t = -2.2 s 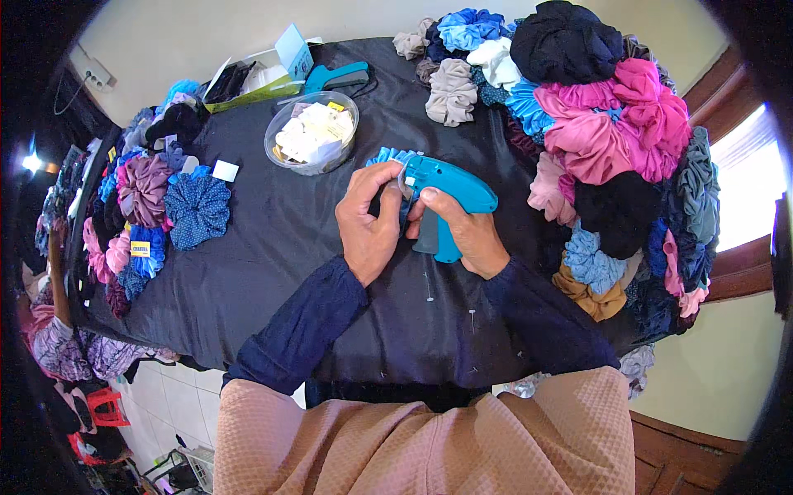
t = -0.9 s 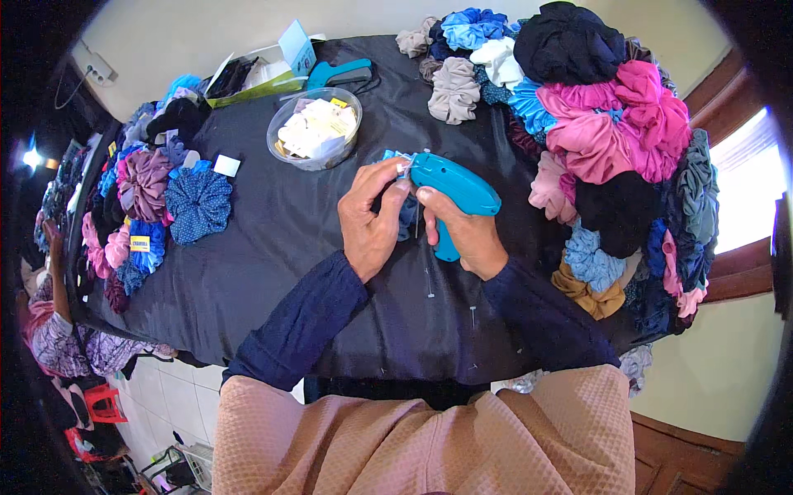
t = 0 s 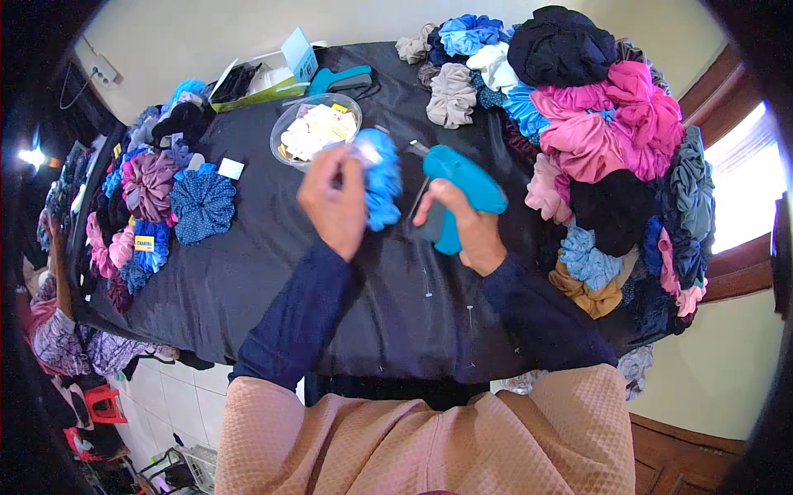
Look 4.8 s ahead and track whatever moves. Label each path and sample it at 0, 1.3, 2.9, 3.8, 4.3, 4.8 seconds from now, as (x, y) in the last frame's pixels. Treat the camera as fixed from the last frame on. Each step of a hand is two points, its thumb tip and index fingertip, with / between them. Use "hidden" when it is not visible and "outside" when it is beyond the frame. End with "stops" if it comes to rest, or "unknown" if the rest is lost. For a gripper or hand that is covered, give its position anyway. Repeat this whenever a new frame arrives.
teal tagging gun: (458, 189) (477, 179) (491, 169) (485, 170) (477, 173) (458, 185)
bright blue scrunchie: (377, 179) (209, 167) stops
pale beige scrunchie: (451, 95) (451, 95) (422, 180) (402, 185) stops
pink paper tag: hidden hidden hidden (304, 157) (411, 180) (412, 178)
left hand: (350, 159)/(349, 150) (241, 175)/(241, 160) (396, 181)/(389, 182) (311, 159)/(308, 141) (392, 184)/(397, 179) (407, 181)/(401, 160)
right hand: (436, 185)/(423, 172) (479, 157)/(458, 176) (485, 147)/(467, 160) (476, 153)/(458, 170) (467, 159)/(450, 176) (442, 180)/(426, 174)

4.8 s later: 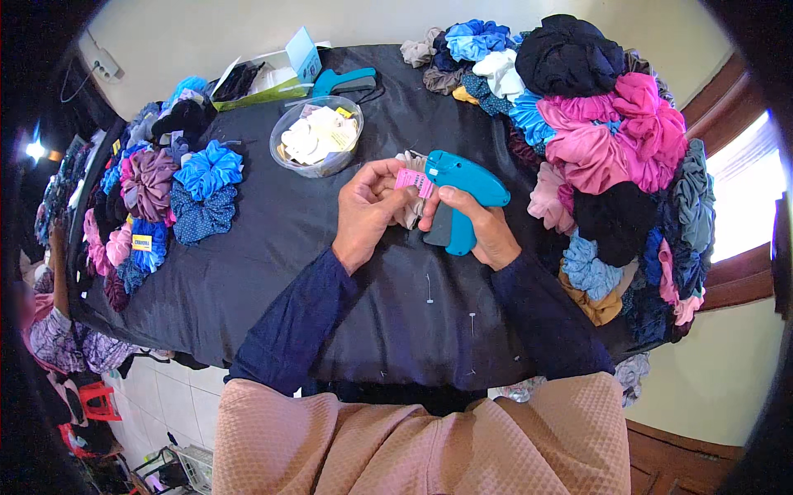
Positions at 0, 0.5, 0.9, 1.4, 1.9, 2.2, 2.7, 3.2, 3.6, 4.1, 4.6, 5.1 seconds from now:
pale beige scrunchie: (413, 191) (413, 191) (413, 191) (413, 191) (413, 191) (410, 194) (408, 191) (397, 189) (394, 188) (389, 187) (403, 184) (409, 182)
pink paper tag: (414, 183) (398, 174) (396, 167) (400, 167) (409, 171) (416, 174) (412, 175) (409, 177) (407, 182) (414, 178) stops
left hand: (409, 186)/(403, 165) (401, 179)/(400, 158) (395, 174)/(384, 163) (399, 176)/(393, 166) (377, 176)/(386, 167) (385, 181)/(392, 163) (389, 185)/(386, 173) (377, 169)/(375, 164) (376, 166)/(373, 162) (390, 178)/(384, 173) (396, 180)/(393, 168) (401, 184)/(404, 170)
right hand: (445, 186)/(428, 180) (441, 190)/(424, 179) (436, 191)/(419, 182) (432, 197)/(418, 183) (436, 195)/(418, 184) (442, 193)/(425, 187) unknown

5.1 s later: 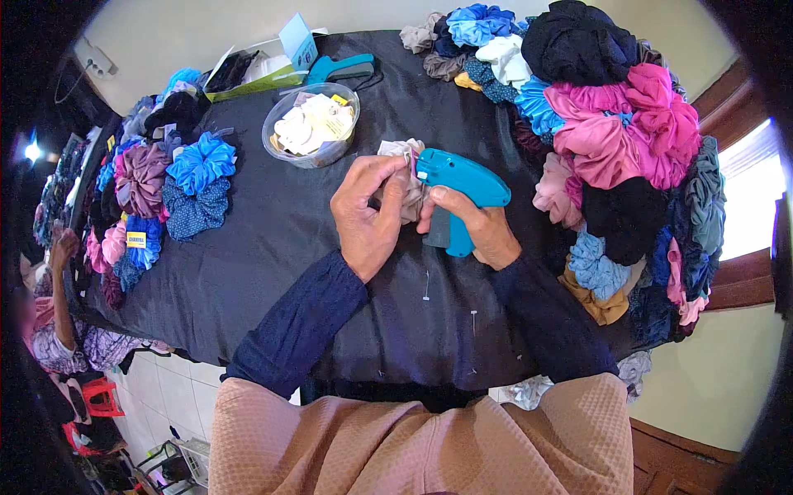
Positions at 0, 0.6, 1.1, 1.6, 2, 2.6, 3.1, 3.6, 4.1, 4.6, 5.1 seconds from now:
teal tagging gun: (458, 191) (459, 192) (464, 188) (463, 185) (464, 184) (463, 189) (457, 189) (481, 177) (478, 177) stops
pale beige scrunchie: (404, 177) (408, 164) (401, 182) (403, 184) (405, 184) (400, 190) (395, 193) (387, 190) (222, 158) (201, 150) (209, 151)
pink paper tag: (413, 165) hidden hidden hidden hidden hidden (407, 161) (362, 148) hidden hidden hidden
left hand: (399, 175)/(402, 160) (399, 180)/(398, 164) (418, 180)/(415, 158) (420, 182)/(419, 152) (422, 182)/(421, 154) (415, 187)/(417, 158) (399, 177)/(400, 157) (346, 151)/(350, 142) (214, 148)/(207, 131) (201, 152)/(196, 144) (230, 141)/(220, 121)
right hand: (437, 187)/(423, 185) (438, 193)/(419, 178) (448, 181)/(425, 177) (447, 177)/(428, 172) (445, 178)/(428, 173) (435, 185)/(422, 177) (431, 188)/(416, 177) (470, 155)/(454, 172) (465, 157)/(451, 174) (464, 158)/(450, 175) (456, 160)/(444, 175)

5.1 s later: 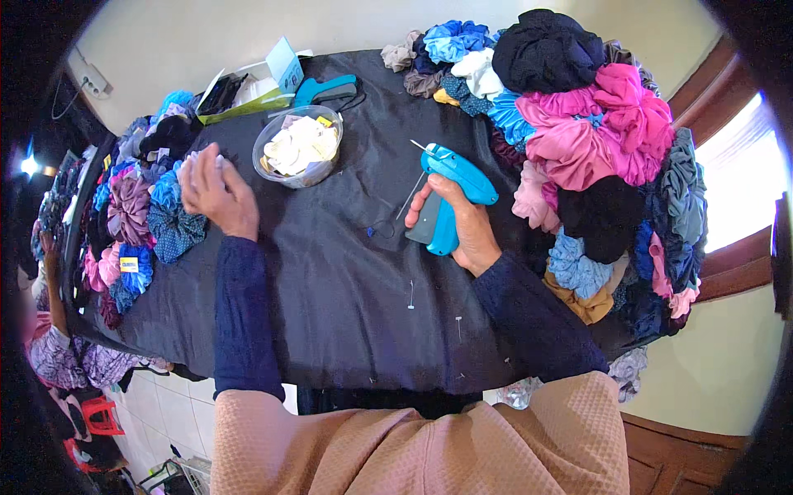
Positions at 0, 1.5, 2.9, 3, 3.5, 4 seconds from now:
teal tagging gun: (451, 189) (516, 173) (451, 194) (451, 194) (466, 189) (471, 191)
light blue satin scrunchie: (509, 116) (509, 116) (398, 158) (395, 158) (400, 162) (404, 163)
dark teal polka-dot scrunchie: (466, 95) (466, 95) (395, 184) (393, 187) (447, 148) (447, 148)
left hand: (222, 164)/(212, 144) (388, 195)/(388, 189) (377, 182)/(373, 159) (379, 181)/(371, 154) (373, 191)/(370, 168) (384, 196)/(389, 158)
right hand: (434, 175)/(424, 190) (481, 162)/(492, 145) (424, 207)/(417, 179) (425, 207)/(418, 178) (450, 198)/(423, 184) (466, 206)/(422, 191)

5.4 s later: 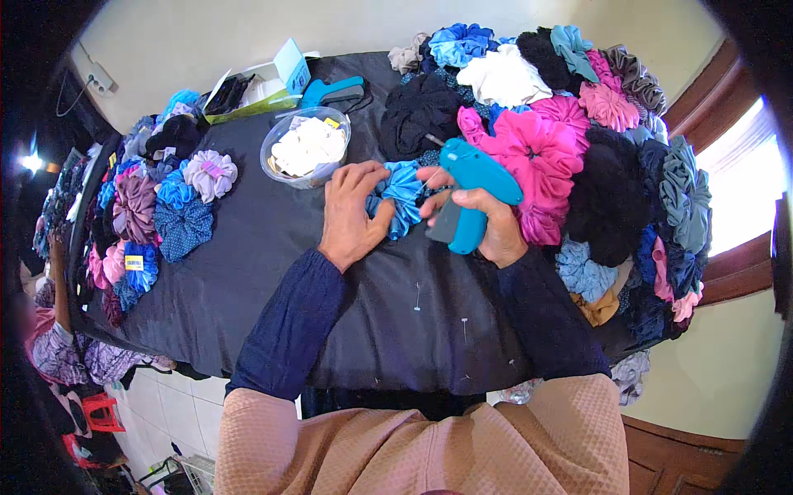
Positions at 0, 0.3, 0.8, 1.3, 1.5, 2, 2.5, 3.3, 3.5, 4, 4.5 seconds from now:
teal tagging gun: (473, 187) (455, 195) (457, 195) (456, 193) (457, 193) (456, 194) (455, 195) (450, 198) stops
yellow paper tag: hidden hidden hidden hidden hidden hidden (289, 164) (384, 176) (386, 175) (391, 173) (401, 179)
left hand: (385, 200)/(384, 179) (382, 198)/(385, 183) (361, 171)/(354, 138) (327, 156)/(331, 140) (308, 158)/(300, 141) (326, 161)/(325, 152) (299, 144)/(297, 131) (385, 174)/(385, 162) (385, 175)/(381, 159) (386, 178)/(386, 162) (395, 186)/(392, 178)
right hand: (461, 191)/(437, 173) (431, 204)/(419, 198) (434, 193)/(427, 193) (434, 190)/(427, 194) (433, 192)/(426, 195) (433, 193)/(426, 198) (432, 195)/(426, 199) (428, 200)/(416, 193) stops

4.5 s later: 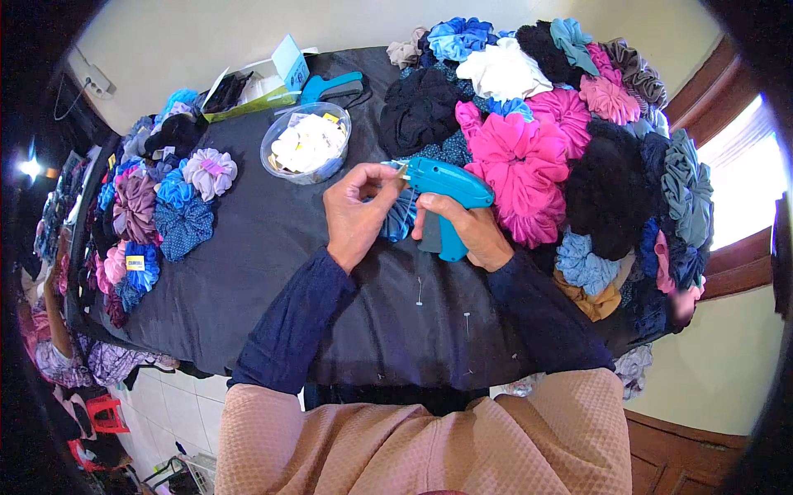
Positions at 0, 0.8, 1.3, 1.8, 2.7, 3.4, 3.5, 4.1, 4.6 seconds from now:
teal tagging gun: (449, 196) (457, 194) (453, 195) (453, 195) (451, 195) (451, 195) (451, 194) (456, 201) (466, 198)
yellow paper tag: (400, 173) (412, 172) (407, 173) (400, 178) (397, 175) (393, 171) (394, 172) (400, 187) (419, 182)
left hand: (395, 180)/(392, 173) (389, 184)/(384, 171) (378, 176)/(374, 168) (377, 177)/(373, 167) (387, 176)/(381, 174) (380, 171)/(378, 169) (383, 172)/(379, 170) (358, 172)/(370, 170) (395, 185)/(393, 175)
right hand: (425, 198)/(413, 190) (440, 196)/(424, 194) (432, 196)/(418, 190) (431, 197)/(414, 187) (430, 193)/(416, 189) (428, 195)/(414, 189) (427, 195)/(413, 189) (440, 207)/(418, 200) (458, 207)/(433, 206)

